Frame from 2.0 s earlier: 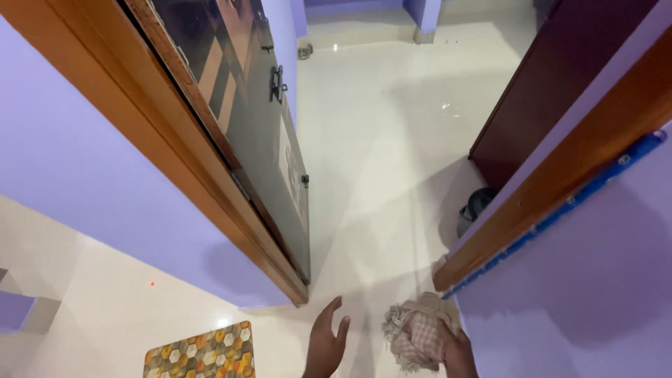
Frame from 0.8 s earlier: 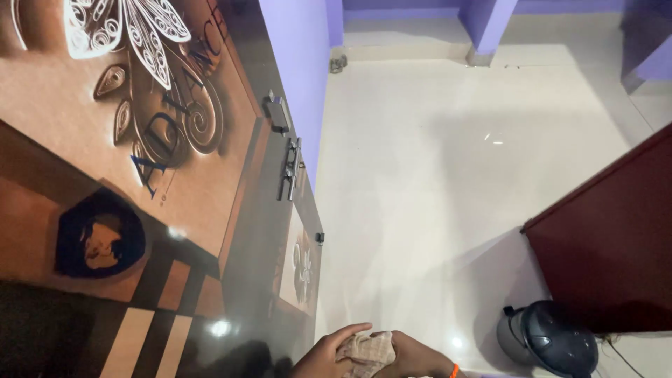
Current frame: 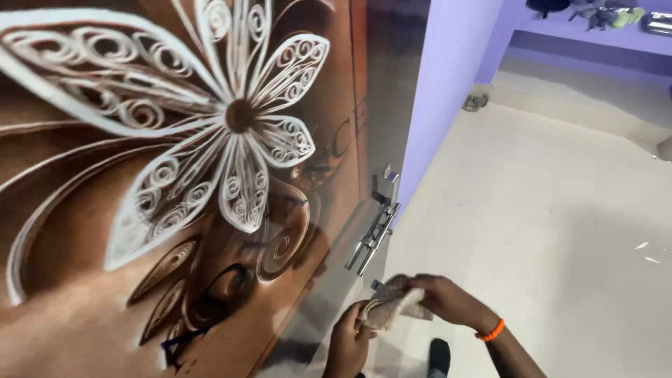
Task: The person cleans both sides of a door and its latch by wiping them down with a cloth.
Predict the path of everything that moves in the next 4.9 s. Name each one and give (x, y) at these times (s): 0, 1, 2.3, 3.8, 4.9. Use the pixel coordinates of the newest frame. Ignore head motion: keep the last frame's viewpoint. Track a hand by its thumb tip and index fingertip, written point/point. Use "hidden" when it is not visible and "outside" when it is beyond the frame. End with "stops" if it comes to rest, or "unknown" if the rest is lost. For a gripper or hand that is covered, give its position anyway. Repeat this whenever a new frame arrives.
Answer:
beige checked cloth: (394, 303) (285, 172) (246, 248) (231, 268) (206, 270)
left hand: (372, 324)/(372, 306) (277, 243)/(248, 224) (214, 298)/(176, 271) (288, 305)/(277, 280) (219, 293)/(189, 273)
right hand: (421, 305)/(404, 293) (314, 187)/(305, 144) (300, 245)/(289, 237) (238, 270)/(231, 223) (214, 278)/(202, 244)

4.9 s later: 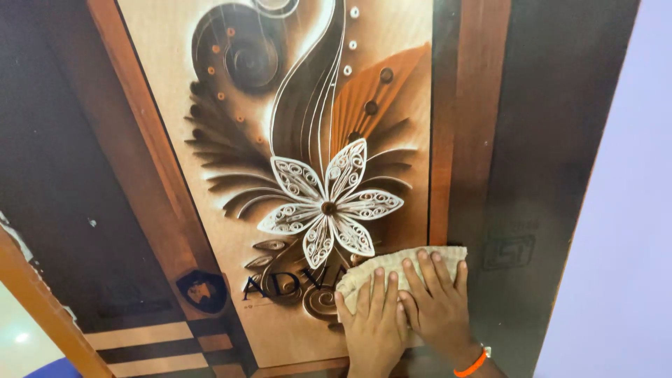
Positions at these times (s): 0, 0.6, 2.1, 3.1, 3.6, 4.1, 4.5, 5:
beige checked cloth: (401, 278) (436, 118) outside outside outside outside outside (450, 80)
left hand: (399, 301)/(392, 271) (432, 151)/(427, 107) outside outside outside outside outside (441, 106)/(442, 48)
right hand: (402, 289)/(408, 259) (437, 135)/(450, 85) outside outside outside unknown

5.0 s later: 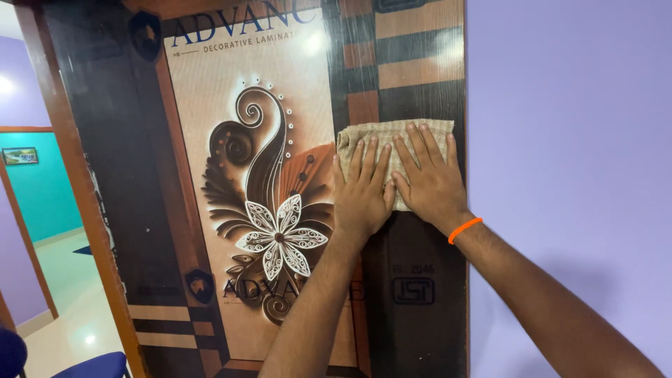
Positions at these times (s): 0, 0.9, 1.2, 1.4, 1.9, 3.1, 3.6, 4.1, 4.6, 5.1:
beige checked cloth: (395, 163) (384, 85) (389, 153) (398, 186) (377, 79) hidden hidden outside (220, 33) (177, 49)
left hand: (391, 180)/(386, 144) (379, 106)/(371, 69) (388, 174)/(379, 141) (399, 205)/(386, 172) (372, 104)/(363, 64) unknown
right hand: (394, 172)/(398, 136) (381, 97)/(385, 59) (389, 167)/(388, 132) (397, 196)/(395, 162) (376, 90)/(377, 51) unknown

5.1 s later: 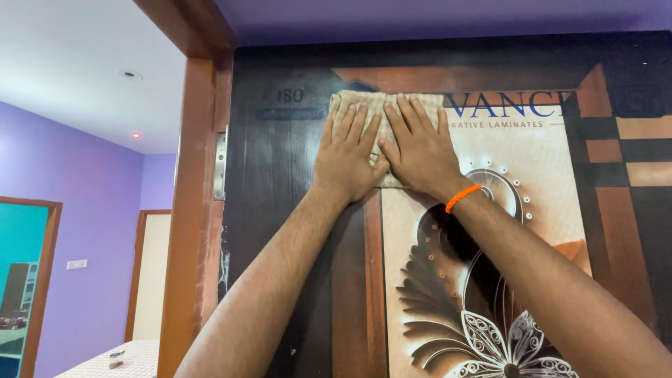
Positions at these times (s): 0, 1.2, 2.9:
beige checked cloth: (384, 136) (304, 151) (258, 130)
left hand: (383, 158)/(375, 113) (304, 173)/(291, 129) (253, 137)/(243, 98)
right hand: (381, 143)/(388, 104) (300, 155)/(306, 122) (251, 127)/(259, 100)

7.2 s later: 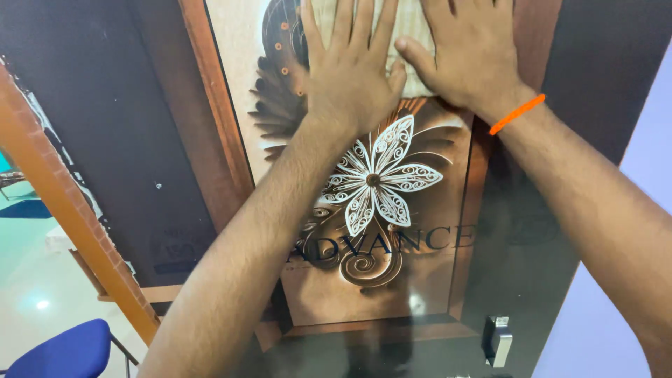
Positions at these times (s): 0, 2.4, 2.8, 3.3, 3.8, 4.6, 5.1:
beige checked cloth: (407, 42) (550, 101) (496, 255) (492, 188) (369, 111) (299, 227) (201, 177)
right hand: (403, 61)/outside (535, 104)/(563, 55) (492, 274)/(500, 242) (477, 213)/(494, 175) (377, 126)/(379, 84) (298, 246)/(301, 211) (208, 208)/(209, 169)

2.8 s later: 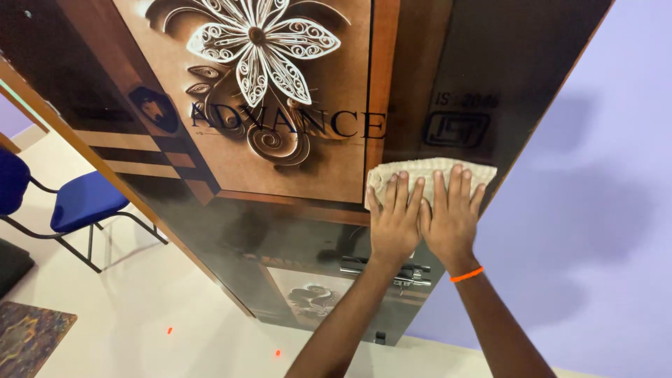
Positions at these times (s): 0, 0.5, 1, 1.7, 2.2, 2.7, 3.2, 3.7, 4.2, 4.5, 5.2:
beige checked cloth: (428, 184) (423, 109) outside (235, 111) (137, 37) (226, 206) (50, 44) outside (180, 243) (192, 238) (261, 239)
left hand: (421, 205)/(419, 178) (401, 138)/(408, 100) (283, 16)/outside (221, 132)/(215, 103) (134, 73)/(119, 38) (212, 218)/(213, 202) (63, 84)/(32, 42) outside (165, 253)/(168, 241) (180, 250)/(181, 233) (249, 251)/(253, 237)
right hand: (422, 202)/(439, 173) (411, 135)/(436, 96) (293, 5)/outside (237, 131)/(241, 96) (146, 73)/(146, 30) (225, 224)/(227, 201) (53, 83)/(38, 38) (10, 83)/(20, 50) (171, 259)/(179, 242) (194, 256)/(201, 239) (263, 249)/(274, 231)

